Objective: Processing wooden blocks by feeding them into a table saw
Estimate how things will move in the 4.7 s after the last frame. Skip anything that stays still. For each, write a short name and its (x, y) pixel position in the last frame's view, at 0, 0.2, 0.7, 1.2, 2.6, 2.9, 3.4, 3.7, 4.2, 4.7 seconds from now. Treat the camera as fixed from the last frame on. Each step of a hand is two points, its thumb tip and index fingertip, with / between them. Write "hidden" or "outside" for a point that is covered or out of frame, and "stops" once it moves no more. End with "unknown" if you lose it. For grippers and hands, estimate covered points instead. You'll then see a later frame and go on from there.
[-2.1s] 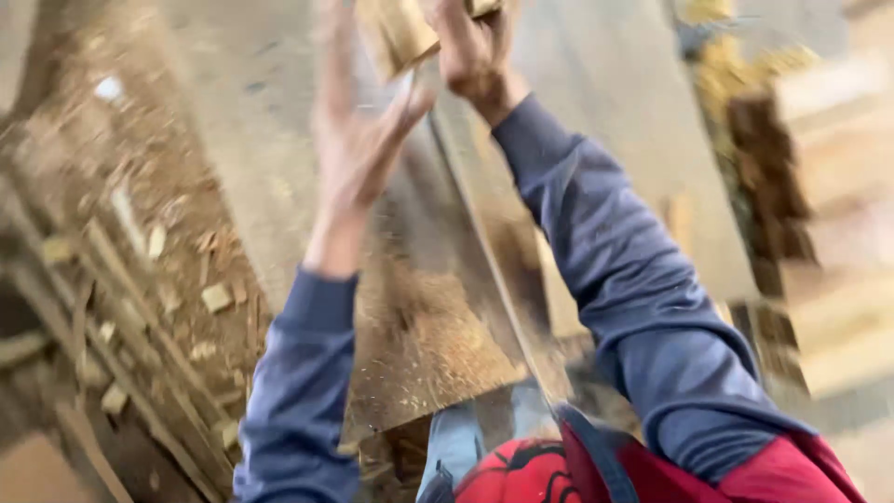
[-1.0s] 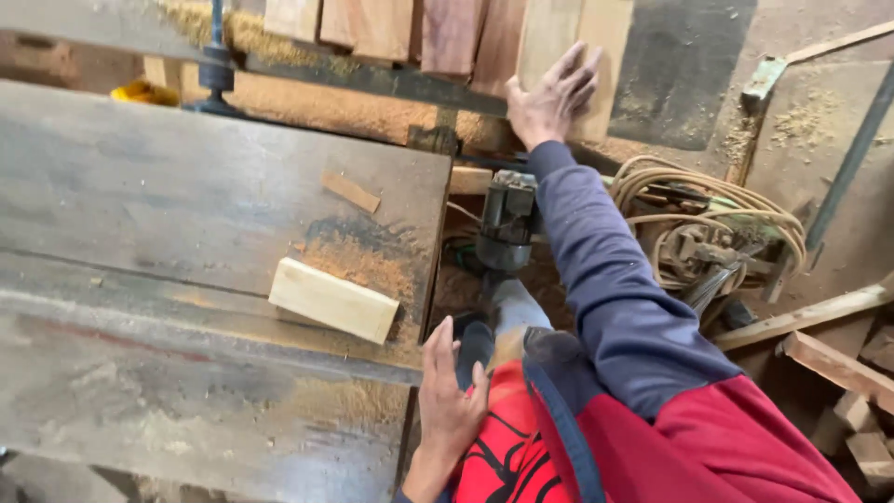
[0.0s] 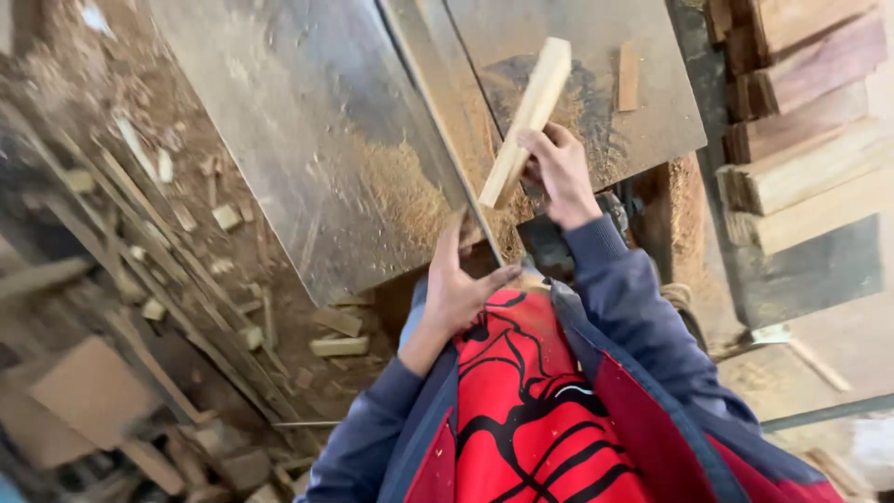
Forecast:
cream wooden block: (528, 123) (507, 159) (404, 148) (391, 64) outside outside outside outside outside (412, 167)
left hand: (515, 269)/(466, 212) (472, 238)/(460, 213) (360, 184)/(368, 180) (372, 49)/(383, 54) outside outside outside outside outside (395, 171)/(402, 140)
right hand: (512, 137)/(528, 128) (511, 177)/(514, 164) (363, 169)/(361, 122) (364, 85)/(365, 35) outside outside outside outside outside (364, 170)/(361, 67)

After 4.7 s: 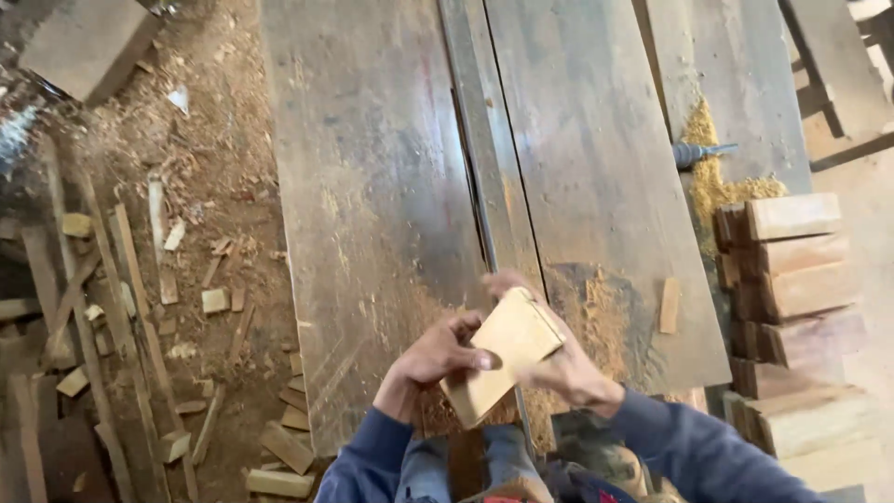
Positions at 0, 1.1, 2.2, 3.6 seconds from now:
cream wooden block: (503, 356) (491, 227) (464, 149) (623, 186)
left hand: (495, 362)/(497, 328) (496, 227)/(506, 249) (469, 156)/(485, 184) (420, 277)/(399, 253)
right hand: (508, 381)/(505, 274) (476, 249)/(480, 199) (458, 156)/(455, 132) (708, 181)/(694, 168)

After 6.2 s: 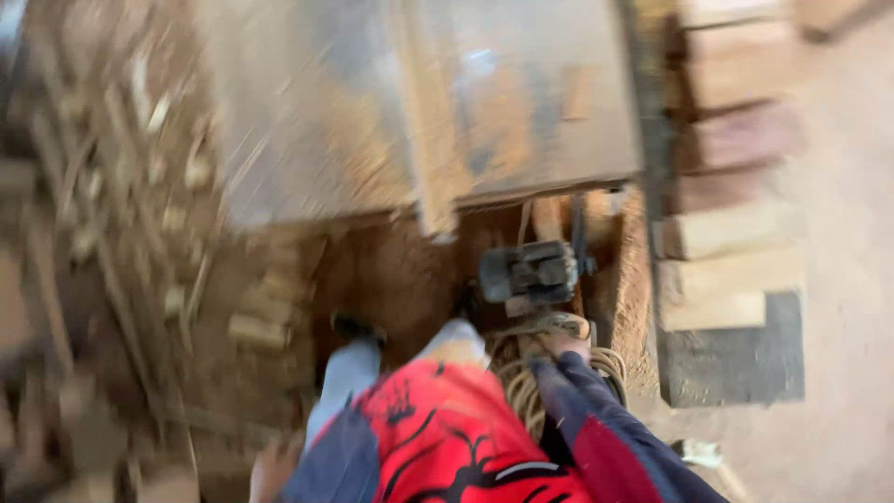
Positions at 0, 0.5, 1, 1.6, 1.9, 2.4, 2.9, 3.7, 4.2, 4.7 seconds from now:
orange-brown wooden block: hidden hidden hidden hidden hidden (218, 327) (246, 330) (211, 341) (165, 333) (183, 246)
pale yellow wooden block: hidden (262, 335) (262, 335) (262, 335) (259, 334) (246, 331) (278, 298) (216, 312) (447, 195) (499, 114)
tan wooden block: hidden (270, 303) (270, 303) (270, 303) (265, 298) (236, 305) (281, 312) (234, 294) (444, 190) (486, 94)
left hand: (302, 443)/(300, 435) (345, 478)/(345, 490) (200, 379)/(215, 406) (253, 342)/(267, 347) (256, 330)/(274, 343) (238, 333)/(256, 336) (272, 323)/(279, 329) (223, 332)/(235, 343) (168, 324)/(192, 335) (148, 242)/(236, 240)
right hand: (547, 346)/(572, 331) (283, 349)/(277, 339) (247, 332)/(255, 321) (257, 316)/(263, 299) (255, 314)/(275, 306) (226, 321)/(237, 310) (275, 306)/(287, 306) (204, 335)/(247, 294) (427, 229)/(439, 215) (493, 131)/(541, 111)

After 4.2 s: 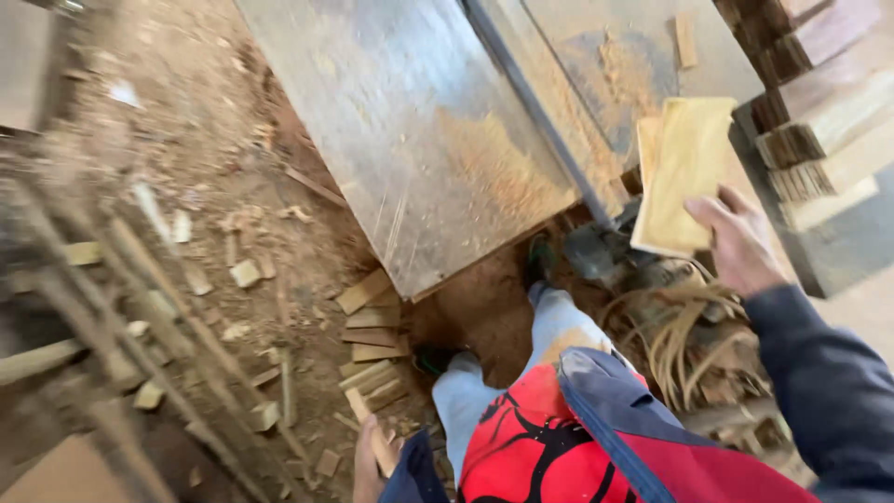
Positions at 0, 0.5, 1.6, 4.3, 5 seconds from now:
orange-brown wooden block: (372, 430) (471, 318) (609, 100) (656, 212) (688, 44)
pale yellow wooden block: (687, 173) (671, 83) (658, 76) stops
tan wooden block: (651, 175) (618, 78) (620, 60) stops
left hand: (373, 420)/(388, 422) (452, 326)/(494, 296) (530, 203)/(527, 192) (542, 199)/(563, 182) (608, 93)/(555, 102)
right hand: (691, 210)/(685, 195) (673, 106)/(708, 73) (644, 99)/outside (819, 235)/(729, 144) (629, 105)/(626, 42)

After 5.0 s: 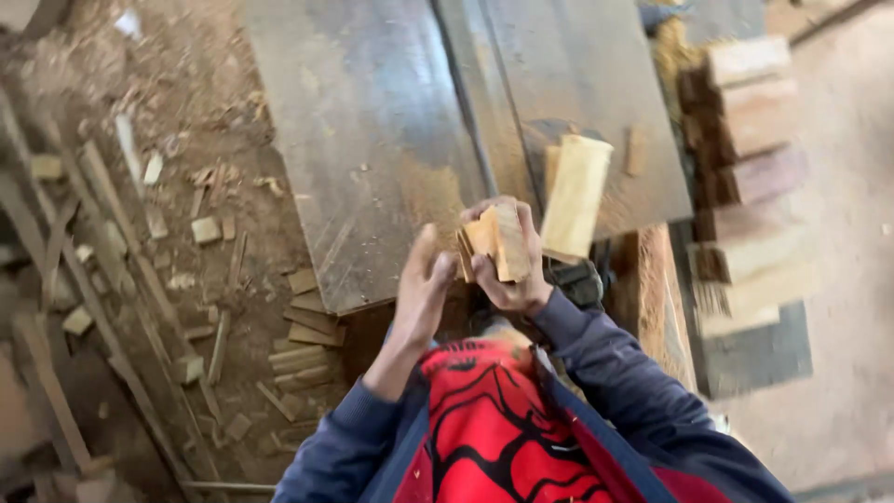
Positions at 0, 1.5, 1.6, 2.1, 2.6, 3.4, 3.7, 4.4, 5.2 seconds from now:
orange-brown wooden block: (497, 243) (473, 41) (473, 43) (463, 17) (460, 2) outside outside outside (493, 92)
left hand: (452, 246)/(437, 223) (467, 28)/(474, 43) (466, 20)/(474, 38) outside/(471, 18) outside/(469, 5) outside outside outside (489, 85)/(475, 82)

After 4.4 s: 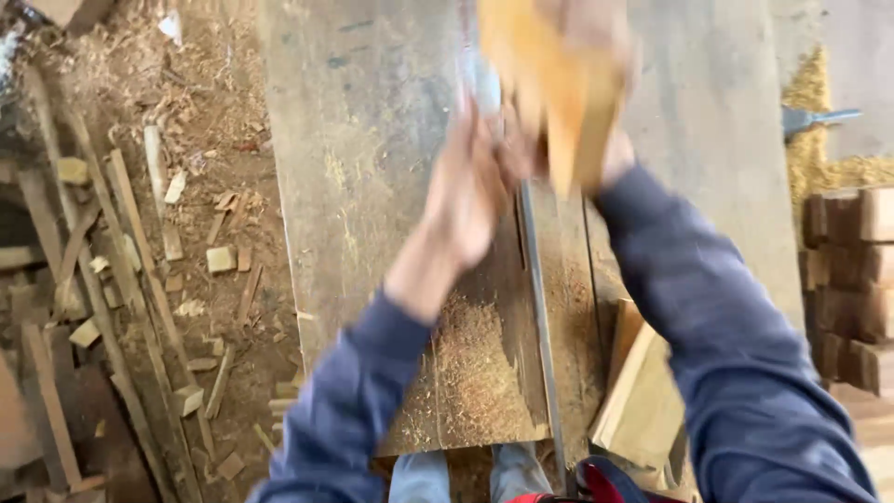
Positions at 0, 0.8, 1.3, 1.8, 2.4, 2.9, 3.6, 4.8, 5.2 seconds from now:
orange-brown wooden block: (556, 84) (564, 295) (561, 198) (543, 134) (524, 102) (518, 58) (752, 161) outside outside
pale yellow wooden block: (644, 398) (644, 398) (644, 398) (644, 398) (644, 398) (644, 398) (644, 398) (646, 351) (663, 393)
left hand: (460, 107)/(481, 84) (554, 286)/(533, 243) (545, 203)/(547, 183) (534, 147)/(545, 148) (522, 114)/(537, 127) (515, 60)/(535, 87) (631, 225)/(584, 129) (724, 465)/(738, 410) outside/(751, 438)
right hand: (617, 81)/(539, 86) (521, 284)/(547, 231) (536, 221)/(537, 150) (530, 169)/(522, 102) (511, 123)/(514, 65) (508, 59)/(497, 45) (769, 108)/(758, 106) outside outside/(762, 496)

